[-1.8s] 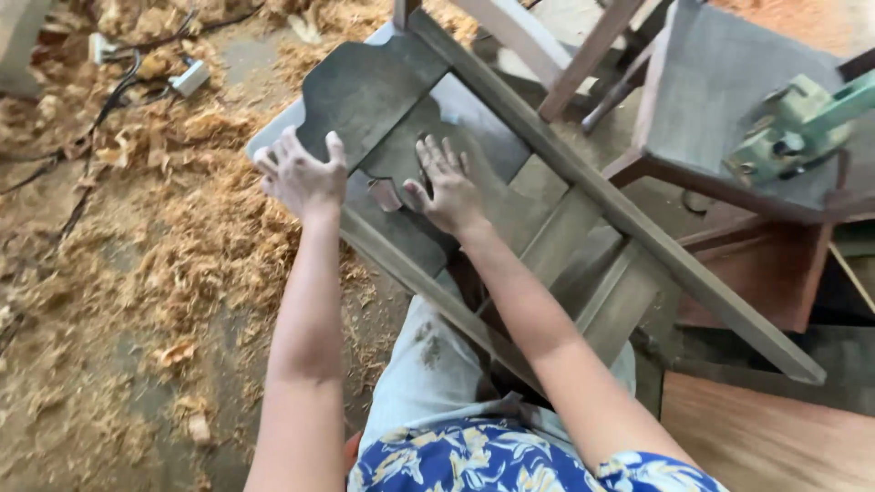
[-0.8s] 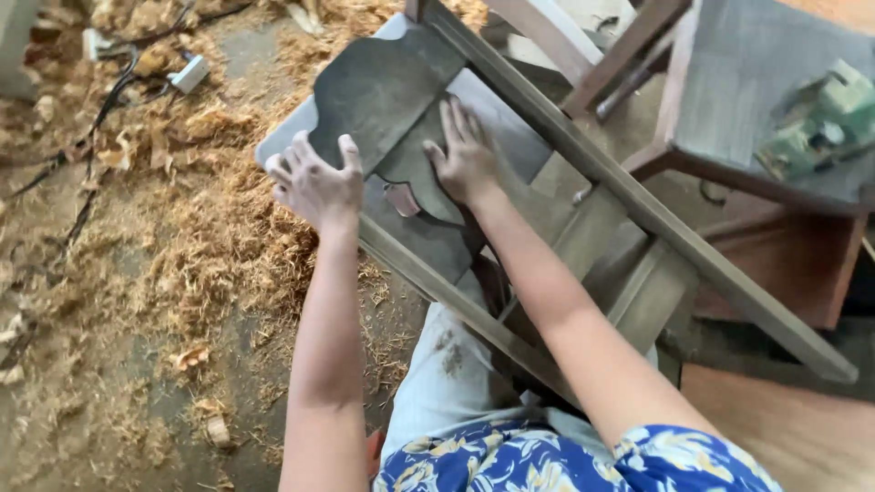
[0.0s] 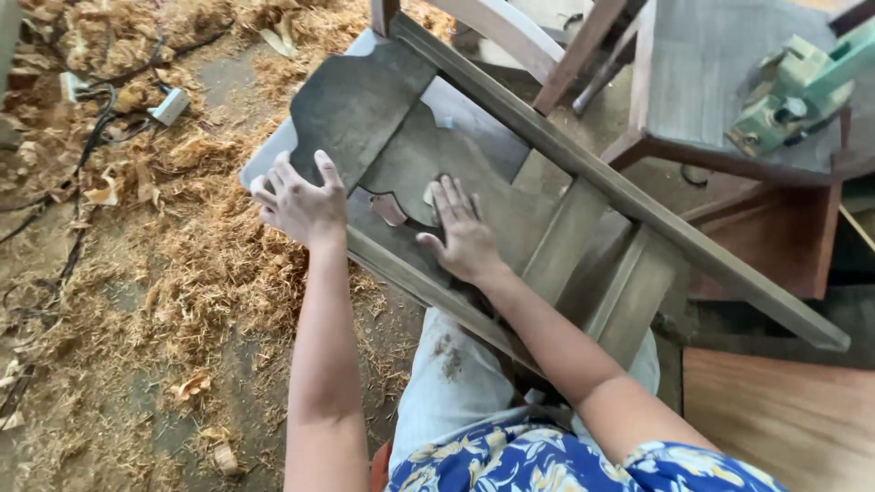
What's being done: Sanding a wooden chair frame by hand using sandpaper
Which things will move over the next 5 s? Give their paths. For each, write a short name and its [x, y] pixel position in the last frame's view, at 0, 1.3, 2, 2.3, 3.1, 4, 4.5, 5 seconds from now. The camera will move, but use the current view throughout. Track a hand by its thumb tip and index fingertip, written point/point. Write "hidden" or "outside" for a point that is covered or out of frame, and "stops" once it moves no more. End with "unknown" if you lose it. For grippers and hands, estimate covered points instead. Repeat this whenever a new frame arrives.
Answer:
small folded sandpaper piece: [432, 194] [387, 178] [437, 222] [461, 218] [429, 222] [394, 185] [400, 178] [672, 307]
left hand: [319, 158]/[288, 158] [310, 142]/[282, 144] [303, 147]/[289, 156] [309, 149]/[286, 163] [297, 147]/[296, 157] [293, 149]/[289, 151] [294, 148]/[288, 155] [476, 159]/[423, 132]
right hand: [409, 233]/[431, 178] [385, 218]/[386, 169] [446, 230]/[431, 201] [457, 222]/[449, 200] [427, 227]/[411, 208] [395, 184]/[381, 167] [395, 181]/[388, 156] [679, 331]/[674, 310]

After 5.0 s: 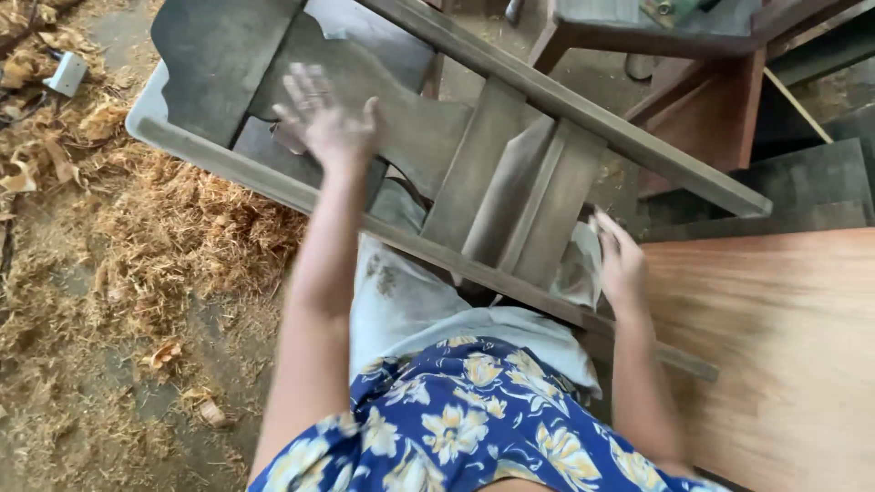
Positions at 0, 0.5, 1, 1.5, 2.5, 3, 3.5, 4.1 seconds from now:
small folded sandpaper piece: [593, 213] [623, 285] [613, 283] [614, 274] [620, 271] [625, 264] [490, 106] [489, 106]
left hand: [375, 88]/[305, 64] [405, 202]/[410, 198] [205, 215]/[200, 210] [210, 261]/[215, 263] [520, 111]/[496, 70] [443, 176]/[427, 177] [284, 91]/[238, 86] [283, 90]/[239, 93]
right hand: [602, 235]/[596, 216] [621, 285]/[616, 278] [619, 293]/[615, 278] [622, 284]/[616, 273] [629, 280]/[626, 268] [631, 270]/[624, 255] [497, 115]/[485, 101] [492, 91]/[486, 99]

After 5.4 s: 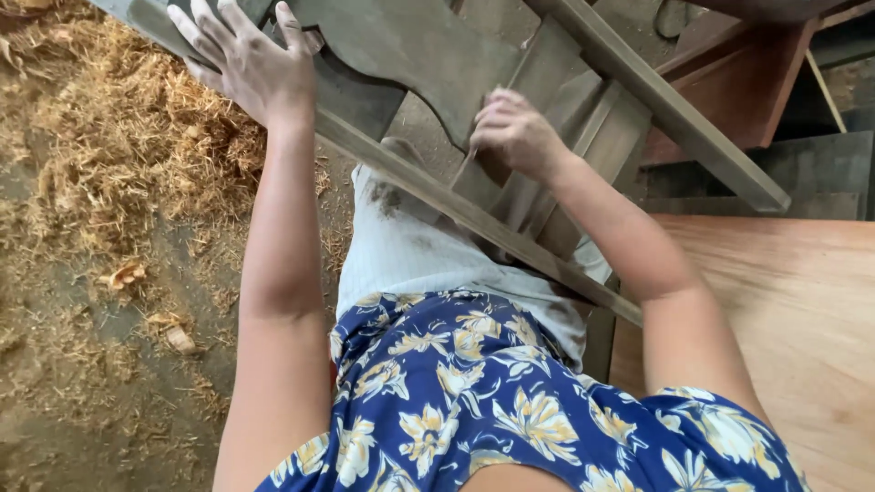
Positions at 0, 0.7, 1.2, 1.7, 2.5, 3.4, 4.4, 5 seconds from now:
dark wooden chair back frame: [500, 98] [505, 101] [508, 99] [509, 102] [503, 104] [499, 101] [484, 165] [483, 110]
small folded sandpaper piece: [481, 116] [496, 114] [477, 186] [501, 211] hidden hidden [373, 180] [223, 79]
left hand: [285, 1]/[231, 1] outside [289, 5]/outside outside [265, 7]/[234, 11] [440, 128]/[415, 105] [339, 101]/[267, 63] outside
right hand: [483, 129]/[475, 140] [493, 107]/[495, 111] [483, 188]/[477, 174] [495, 200]/[495, 198] [420, 177]/[421, 138] [457, 155]/[463, 103] [411, 215]/[387, 140] [423, 198]/[428, 179]

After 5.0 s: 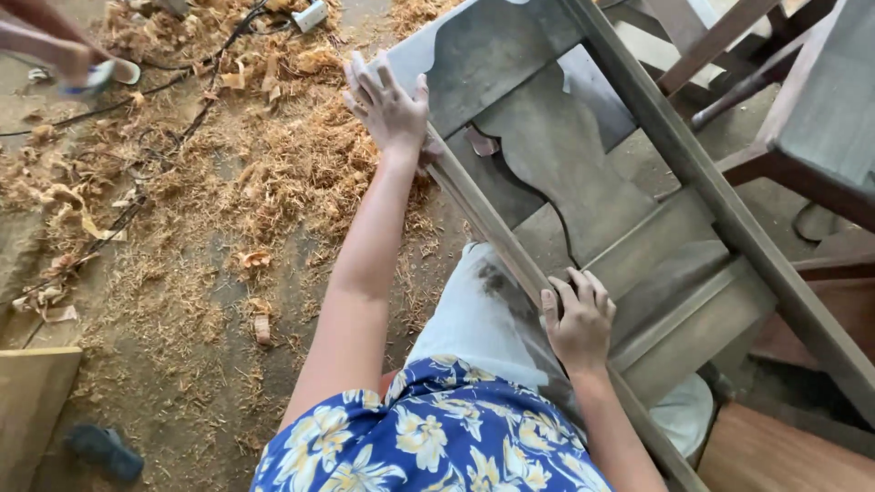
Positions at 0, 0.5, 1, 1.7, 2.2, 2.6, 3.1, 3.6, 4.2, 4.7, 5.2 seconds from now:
dark wooden chair back frame: [622, 242] [606, 245] [601, 249] [619, 250] [629, 238] [624, 229] [619, 239] [640, 268] [612, 242] [609, 252] [600, 243]
small folded sandpaper piece: [428, 150] [479, 241] [501, 280] [524, 288] [464, 185] [443, 175] hidden hidden hidden hidden hidden
left hand: [425, 77]/[381, 50] [462, 166]/[434, 154] [483, 200]/[484, 197] [475, 166]/[434, 129] [412, 83]/[429, 73] [421, 141]/[411, 152] [433, 146]/[433, 159] [422, 156]/[416, 168] stops
right hand: [544, 293]/[553, 279] [530, 275]/[529, 254] [508, 269]/[502, 243] [531, 299]/[527, 277] [465, 193]/[468, 156] [441, 172]/[440, 145] [405, 118]/[402, 91] [431, 166]/[429, 135] [415, 166]/[412, 133] [405, 165]/[397, 133] [395, 136]/[390, 110]

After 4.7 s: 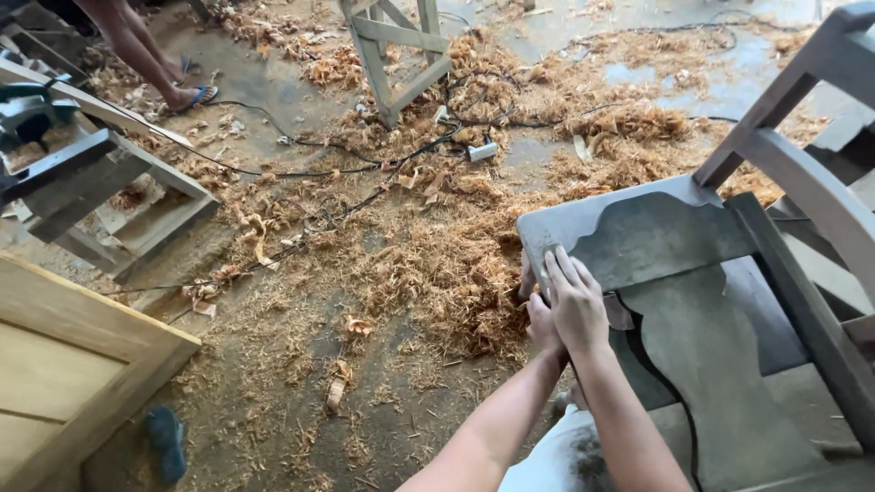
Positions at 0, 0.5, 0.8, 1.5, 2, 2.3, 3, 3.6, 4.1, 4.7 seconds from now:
dark wooden chair back frame: [759, 476] [750, 461] [772, 462] [775, 472] [766, 464] [778, 463] [772, 478] [753, 462] [744, 469] [746, 459]
small folded sandpaper piece: hidden hidden [579, 329] [565, 306] [555, 291] [577, 321] [586, 363] [570, 390] [576, 409] hidden
left hand: [558, 285]/[547, 294] [553, 284]/[549, 295] [554, 281]/[546, 284] [531, 269]/[526, 276] [554, 272]/[547, 285] [556, 275]/[551, 286] [556, 284]/[550, 295] [537, 281]/[538, 288] [535, 284]/[534, 288] [536, 276]/[534, 286]
right hand: [544, 291]/[548, 261] [545, 263]/[549, 239] [578, 342]/[586, 309] [545, 291]/[555, 260] [566, 311]/[571, 281] [578, 336]/[581, 313] [584, 359]/[593, 334] [574, 401]/[572, 361] [578, 422]/[578, 385] [591, 445]/[595, 410]

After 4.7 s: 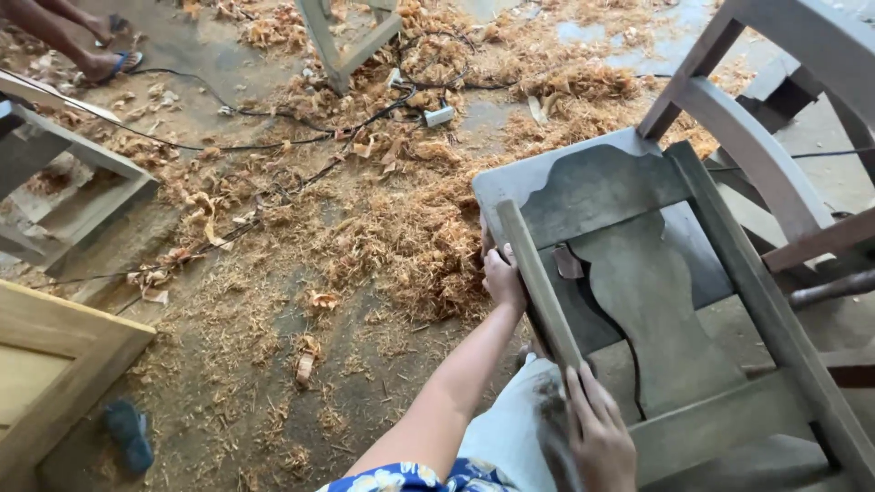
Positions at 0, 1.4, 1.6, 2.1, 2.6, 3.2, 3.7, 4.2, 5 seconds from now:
dark wooden chair back frame: [700, 399] [696, 397] [698, 402] [712, 414] [705, 400] [719, 413] [720, 416] [714, 421] [707, 404]
small folded sandpaper piece: hidden [541, 296] [559, 355] [558, 346] [534, 236] [548, 221] [591, 349] outside [582, 362]
left hand: [508, 247]/[506, 258] [511, 244]/[513, 257] [510, 247]/[511, 259] [518, 250]/[513, 258] [529, 237]/[526, 249] [575, 235]/[567, 217] [539, 248]/[537, 259] [534, 253]/[531, 261] [529, 242]/[524, 247]
right hand: [567, 395]/[569, 362] [540, 323]/[551, 285] [560, 376]/[569, 339] [564, 358]/[567, 330] [539, 252]/[539, 240] [579, 279]/[581, 253] [594, 345]/[589, 315] outside/[642, 472] [592, 388]/[597, 359]

